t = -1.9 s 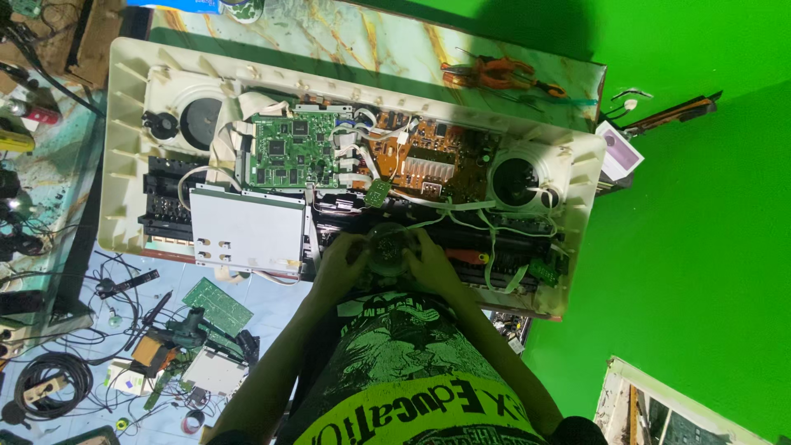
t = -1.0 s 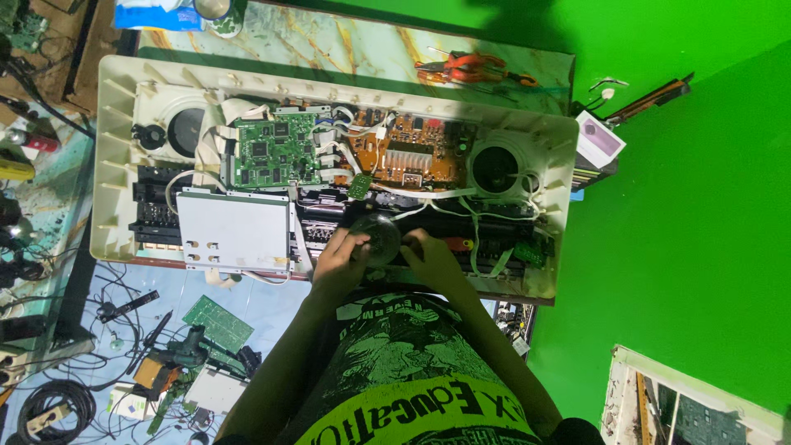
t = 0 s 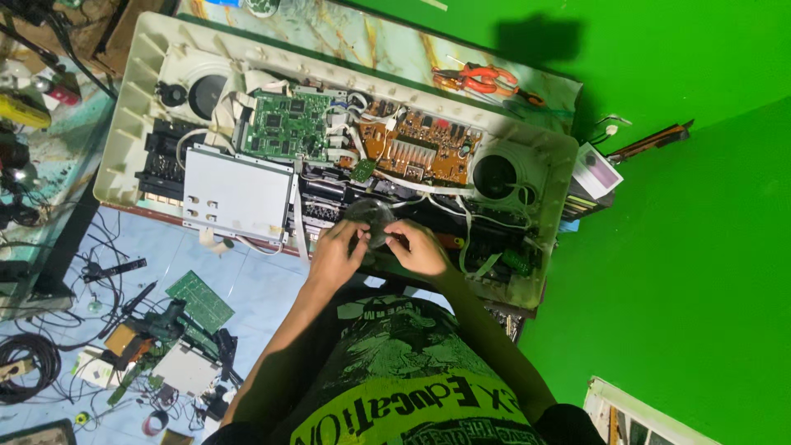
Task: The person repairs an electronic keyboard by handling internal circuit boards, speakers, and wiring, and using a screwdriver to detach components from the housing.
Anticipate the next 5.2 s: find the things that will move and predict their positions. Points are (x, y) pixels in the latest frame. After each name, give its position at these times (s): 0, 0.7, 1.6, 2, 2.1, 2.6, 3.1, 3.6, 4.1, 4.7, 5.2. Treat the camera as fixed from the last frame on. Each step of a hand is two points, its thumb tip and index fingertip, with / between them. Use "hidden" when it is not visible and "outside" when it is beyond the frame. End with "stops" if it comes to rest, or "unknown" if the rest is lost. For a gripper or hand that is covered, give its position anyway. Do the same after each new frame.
left hand: (365, 238)/(365, 229) (336, 236)/(337, 225) (349, 234)/(350, 226) (349, 231)/(349, 221) (350, 231)/(350, 221) (350, 231)/(350, 223) (348, 230)/(351, 224) (348, 231)/(350, 223) (350, 228)/(351, 224) (355, 233)/(354, 225) (354, 235)/(356, 225)
right hand: (388, 240)/(388, 230) (376, 235)/(374, 227) (378, 235)/(372, 228) (377, 236)/(372, 230) (377, 233)/(370, 226) (371, 242)/(370, 225) (374, 231)/(371, 225) (380, 234)/(375, 225) (380, 233)/(381, 228) (378, 228)/(373, 226) (373, 236)/(378, 239)

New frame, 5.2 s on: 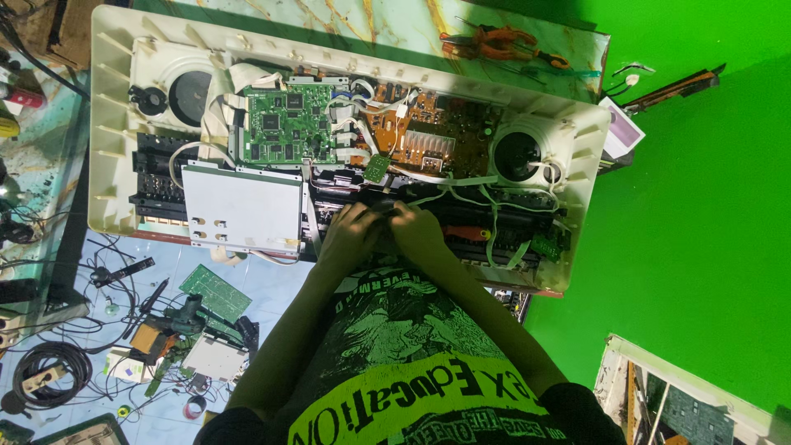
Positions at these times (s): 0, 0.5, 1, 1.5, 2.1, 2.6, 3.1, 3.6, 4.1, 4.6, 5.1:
right hand: (397, 225)/(403, 229) (404, 230)/(402, 221) (403, 230)/(394, 216) (406, 227)/(402, 220) (406, 222)/(409, 218) (413, 226)/(404, 212) (404, 226)/(398, 216) (393, 232)/(396, 220) (399, 223)/(396, 219) (409, 224)/(408, 222) (403, 226)/(407, 232)

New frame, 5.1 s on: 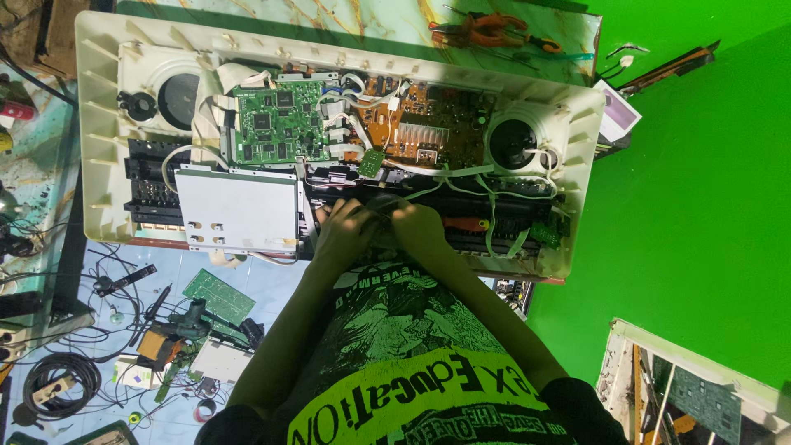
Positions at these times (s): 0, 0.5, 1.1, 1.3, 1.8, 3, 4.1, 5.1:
right hand: (399, 221)/(403, 226) (392, 230)/(398, 229) (393, 228)/(387, 217) (391, 228)/(387, 221) (392, 225)/(385, 221) (403, 224)/(401, 214) (397, 218)/(394, 209) (391, 226)/(389, 221)

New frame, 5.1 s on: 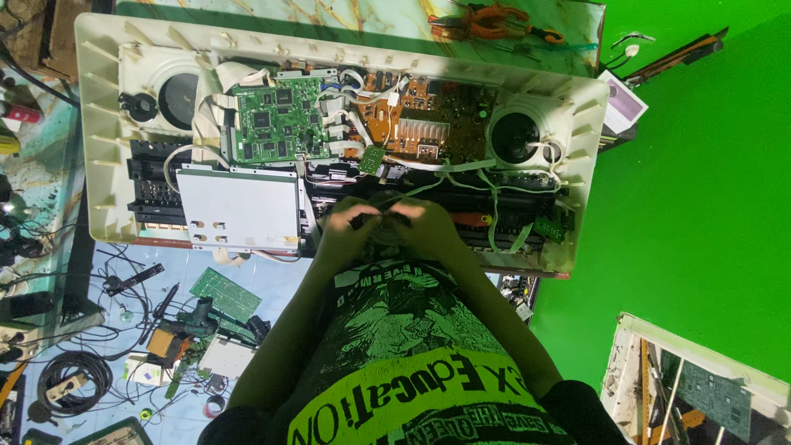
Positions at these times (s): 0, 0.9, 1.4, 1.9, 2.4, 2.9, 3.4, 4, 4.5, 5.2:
right hand: (392, 223)/(390, 218) (401, 219)/(407, 215) (399, 215)/(399, 210) (395, 218)/(393, 212) (392, 220)/(390, 214) (389, 224)/(390, 218) (391, 220)/(390, 215) (401, 229)/(401, 220) (401, 213)/(397, 206) (396, 218)/(402, 217)

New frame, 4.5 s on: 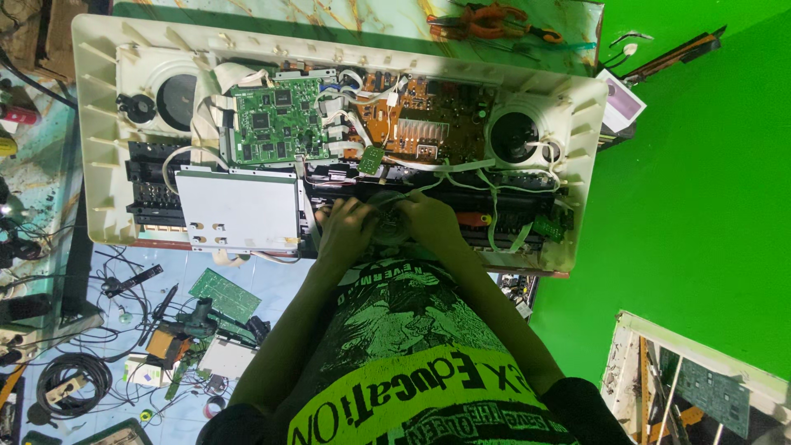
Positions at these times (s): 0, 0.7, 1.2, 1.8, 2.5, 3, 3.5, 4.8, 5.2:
left hand: (373, 220)/(373, 210) (376, 221)/(374, 209) (374, 222)/(373, 208) (375, 221)/(376, 214) (380, 221)/(379, 214) (378, 228)/(378, 218) (378, 225)/(378, 215) (383, 226)/(381, 219) (411, 233)/(409, 225)
right hand: (402, 213)/(398, 206) (397, 219)/(403, 217) (394, 219)/(396, 215) (396, 222)/(389, 210) (394, 219)/(389, 209) (407, 219)/(410, 219) (401, 215)/(400, 209) (395, 220)/(398, 216) (423, 227)/(424, 224)

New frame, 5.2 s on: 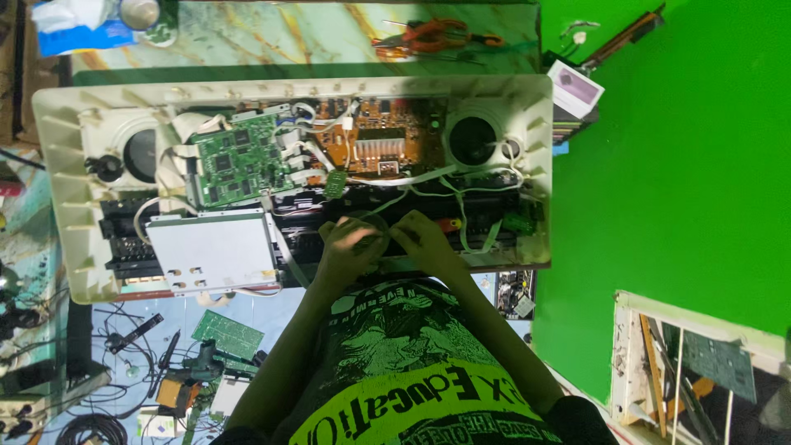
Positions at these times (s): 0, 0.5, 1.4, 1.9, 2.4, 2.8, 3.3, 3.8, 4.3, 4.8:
round clear plastic container of screws: (367, 236) (351, 237) (343, 238) (346, 232) stops
red screwdriver: (445, 225) (397, 223) (416, 237) (416, 235) (428, 251) (448, 275) (492, 295) (545, 280) (537, 241) (517, 219)
left hand: (381, 243)/(378, 235) (400, 241)/(396, 231) (394, 244)/(389, 237) (411, 253)/(409, 247) (428, 271)/(424, 261) (439, 298)/(441, 288) (487, 322)/(489, 317) (558, 309)/(558, 300) (544, 244)/(544, 240) (517, 229)/(506, 214)
right hand: (393, 234)/(395, 232) (411, 231)/(405, 217) (425, 249)/(430, 239) (425, 246)/(422, 247) (435, 268)/(432, 267) (448, 299)/(447, 294) (496, 322)/(490, 322) (552, 299)/(546, 301) (543, 258)/(541, 265) (528, 242)/(526, 241)

